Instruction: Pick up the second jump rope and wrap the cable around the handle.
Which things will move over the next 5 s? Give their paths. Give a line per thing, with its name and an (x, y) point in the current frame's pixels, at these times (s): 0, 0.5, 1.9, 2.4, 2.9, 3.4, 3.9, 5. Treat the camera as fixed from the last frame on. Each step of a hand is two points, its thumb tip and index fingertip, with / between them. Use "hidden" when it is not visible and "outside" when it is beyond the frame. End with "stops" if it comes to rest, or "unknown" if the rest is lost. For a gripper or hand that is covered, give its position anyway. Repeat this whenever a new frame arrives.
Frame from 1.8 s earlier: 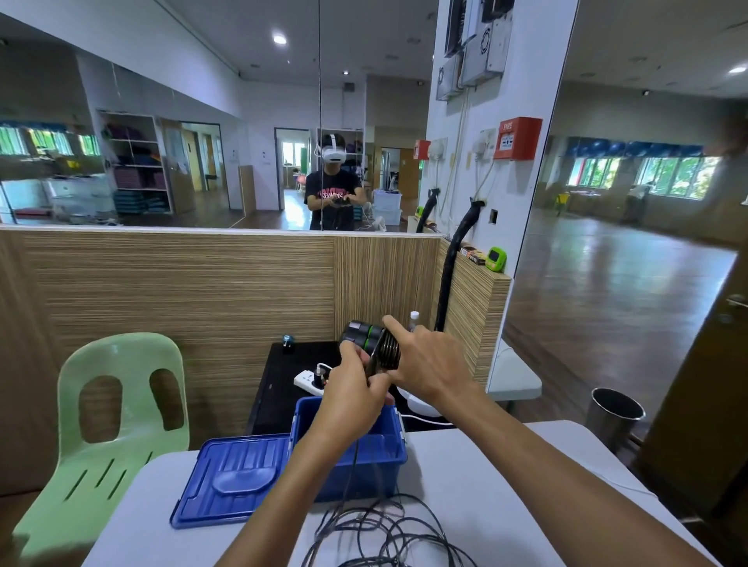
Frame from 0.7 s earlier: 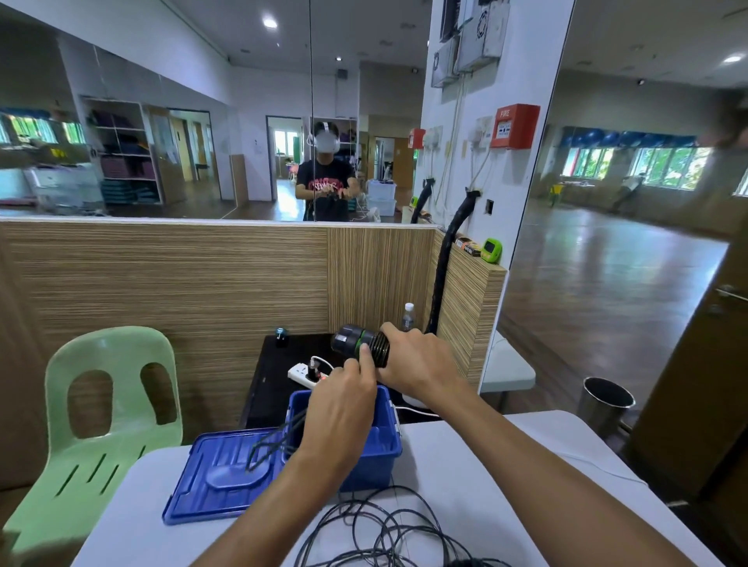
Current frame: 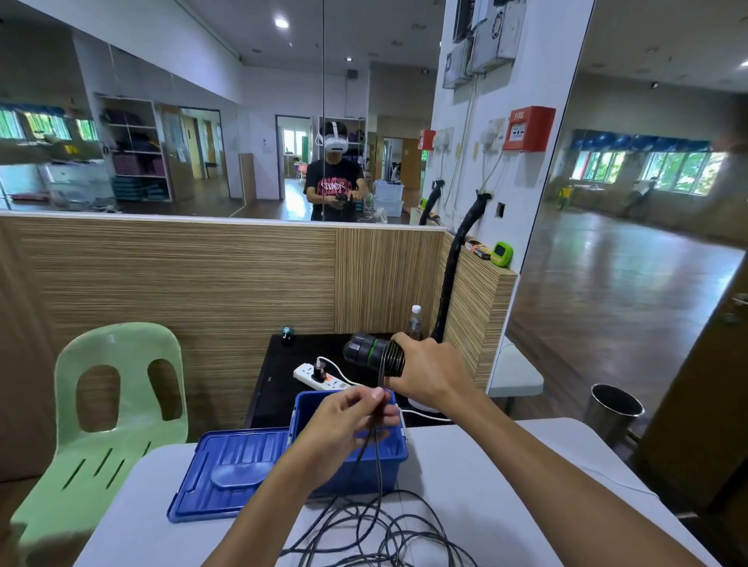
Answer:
black jump rope with green-ringed handles: (378, 355) (364, 374) (383, 364) (379, 356) (378, 349) (374, 343) (388, 351) (358, 406)
left hand: (379, 390)/(389, 403) (360, 402)/(365, 420) (366, 370)/(370, 357) (358, 448)/(371, 409) (390, 380)/(374, 390) (379, 373)/(366, 357) (376, 368)/(394, 387) (336, 382)/(333, 385)
right hand: (380, 369)/(396, 341) (363, 399)/(368, 366) (369, 378)/(389, 343) (374, 368)/(383, 313) (380, 363)/(382, 305) (373, 359)/(382, 303) (384, 363)/(397, 314) (345, 444)/(346, 395)

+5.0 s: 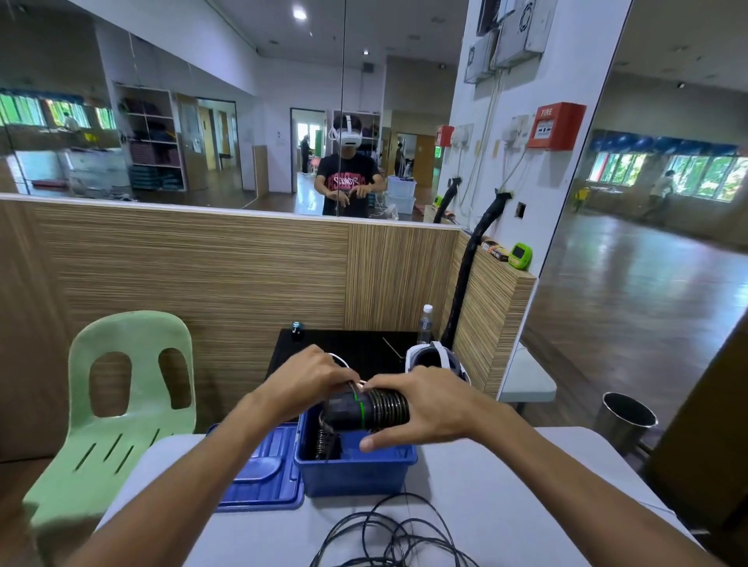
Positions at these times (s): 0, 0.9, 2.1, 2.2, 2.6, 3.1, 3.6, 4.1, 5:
black jump rope with green-ringed handles: (372, 410) (363, 451) (410, 370) (408, 368) (395, 354) (387, 388) (378, 424) (398, 353) (398, 353)
left hand: (350, 383)/(346, 386) (359, 373)/(346, 369) (378, 403)/(393, 423) (383, 404)/(397, 424) (358, 395)/(360, 437) (365, 391)/(364, 404) (389, 368)/(360, 367) (378, 381)/(377, 375) (363, 385)/(372, 406)
right hand: (360, 450)/(361, 399) (354, 485)/(358, 420) (398, 381)/(414, 342) (395, 378)/(412, 344) (383, 369)/(389, 347) (377, 407)/(371, 374) (369, 442)/(371, 387) (382, 366)/(406, 331) (384, 363)/(403, 330)

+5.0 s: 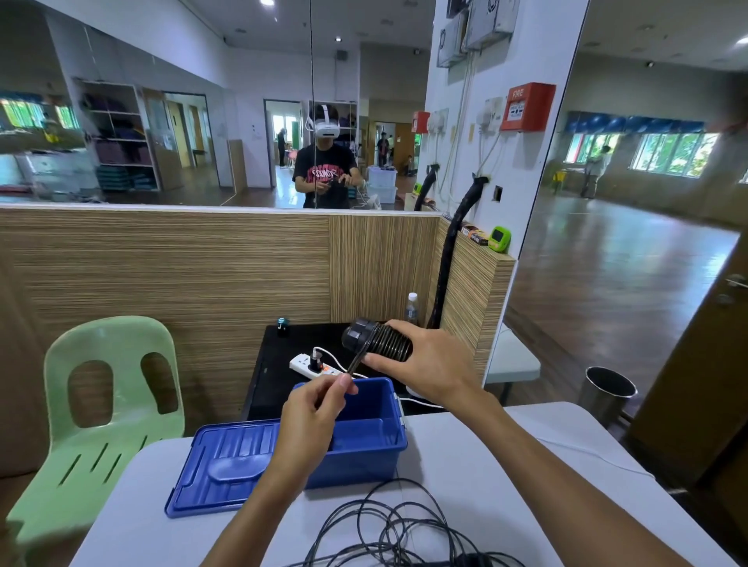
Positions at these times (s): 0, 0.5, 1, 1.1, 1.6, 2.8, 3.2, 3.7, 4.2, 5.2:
black jump rope with green-ringed handles: (380, 341) (370, 359) (371, 365) (375, 357) (390, 351) (378, 349) (374, 369) (368, 413) (366, 383) (386, 350)
left hand: (346, 375)/(357, 396) (327, 369)/(324, 414) (339, 381)/(329, 404) (340, 380)/(322, 404) (344, 358)/(363, 378) (348, 384)/(341, 427) (354, 386)/(340, 409) (362, 372)/(329, 388) (354, 343)/(341, 340) (371, 369)/(372, 363)
right hand: (366, 352)/(385, 318) (358, 377)/(359, 343) (361, 388)/(360, 345) (364, 380)/(363, 327) (384, 370)/(379, 318) (364, 372)/(370, 321) (365, 393)/(360, 339) (362, 435)/(344, 375) (349, 398)/(352, 342) (371, 360)/(382, 314)

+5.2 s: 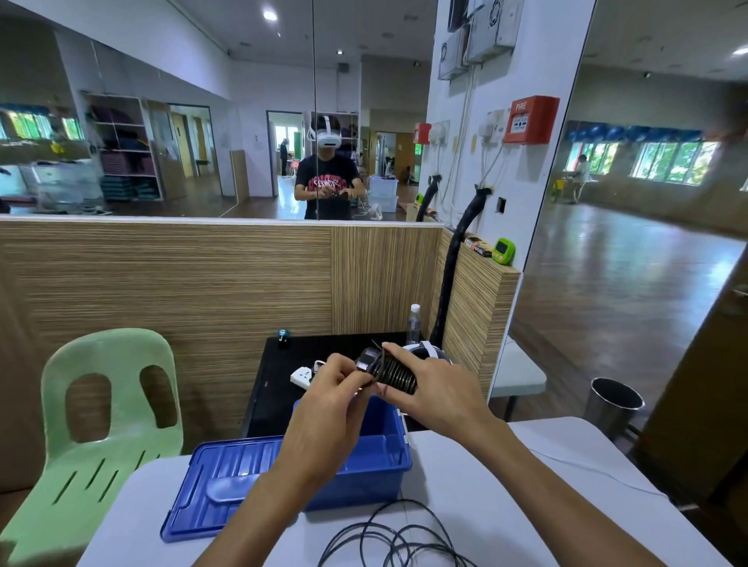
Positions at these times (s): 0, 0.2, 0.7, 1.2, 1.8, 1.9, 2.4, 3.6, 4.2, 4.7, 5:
black jump rope with green-ringed handles: (390, 371) (387, 373) (389, 376) (387, 374) (381, 386) (377, 390) (389, 393) (391, 390) (390, 400) (386, 404) (407, 391)
left hand: (375, 391)/(376, 384) (370, 369)/(370, 391) (372, 385)/(380, 383) (358, 375)/(364, 374) (348, 360)/(351, 343) (346, 357)/(353, 344) (360, 379)/(364, 354) (378, 401)/(380, 409) (377, 407)/(381, 438) (357, 428)/(340, 474) (370, 424)/(349, 468)
right hand: (375, 381)/(386, 332) (373, 383)/(385, 333) (373, 389)/(382, 337) (374, 386)/(384, 336) (366, 405)/(381, 345) (363, 409)/(376, 348) (376, 409)/(387, 349) (382, 409)/(392, 352) (377, 410)/(389, 367) (375, 405)/(395, 388) (388, 404)/(412, 375)

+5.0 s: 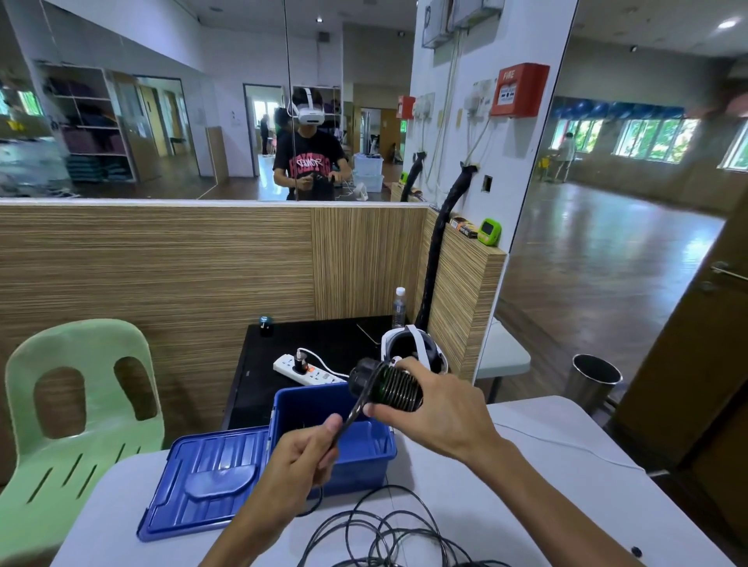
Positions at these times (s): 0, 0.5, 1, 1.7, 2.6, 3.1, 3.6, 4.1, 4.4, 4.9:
black jump rope with green-ringed handles: (387, 386) (367, 389) (364, 385) (340, 436) (355, 406) (357, 403) (354, 400) (364, 404) stops
left hand: (347, 424)/(326, 471) (333, 439)/(303, 477) (338, 445)/(303, 486) (306, 433)/(306, 436) (349, 390)/(345, 382) (330, 406)/(336, 391) (341, 404)/(343, 402) (345, 406)/(347, 387) (343, 404)/(350, 391) (337, 409)/(342, 387)
right hand: (367, 400)/(394, 367) (351, 404)/(380, 376) (348, 389)/(380, 372) (317, 462)/(351, 412) (334, 417)/(365, 386) (338, 413)/(372, 387) (338, 408)/(371, 384) (347, 407)/(380, 390) (344, 412)/(381, 393) (344, 416)/(380, 395)

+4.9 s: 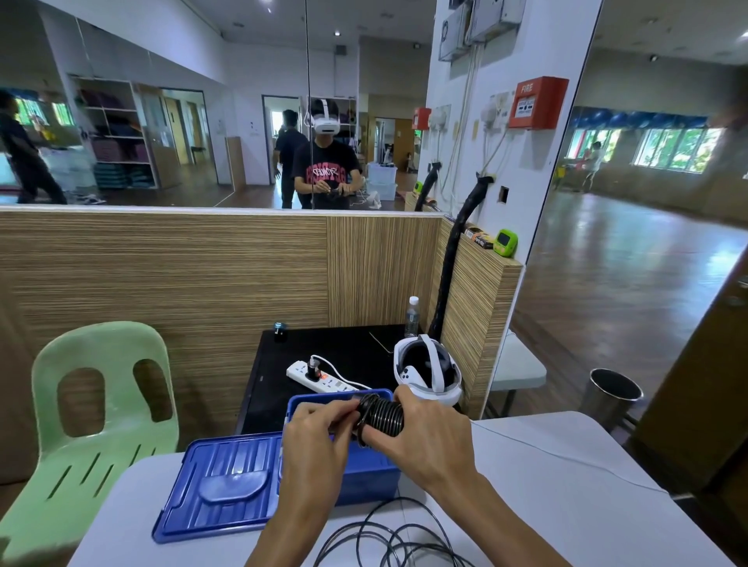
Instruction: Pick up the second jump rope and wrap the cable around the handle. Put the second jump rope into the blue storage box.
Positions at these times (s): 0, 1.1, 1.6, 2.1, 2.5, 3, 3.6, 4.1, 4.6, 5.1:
black jump rope with green-ringed handles: (379, 417) (383, 419) (389, 418) (391, 423) (374, 430) (374, 400) (368, 420) (349, 432) (346, 418) (332, 441)
left hand: (353, 418)/(358, 397) (361, 418)/(364, 422) (370, 420)/(380, 383) (388, 417)/(384, 420) (380, 418)/(376, 416) (379, 425)/(366, 427) (363, 435)/(356, 434) (334, 430)/(337, 419) (312, 421)/(295, 400) (312, 423)/(298, 401)
right hand: (360, 426)/(396, 405) (367, 423)/(396, 402) (368, 423)/(400, 403) (381, 424)/(397, 405) (361, 448)/(377, 407) (368, 422)/(397, 401) (357, 440)/(384, 415) (339, 451)/(355, 402) (334, 435)/(345, 402) (329, 466)/(337, 426)

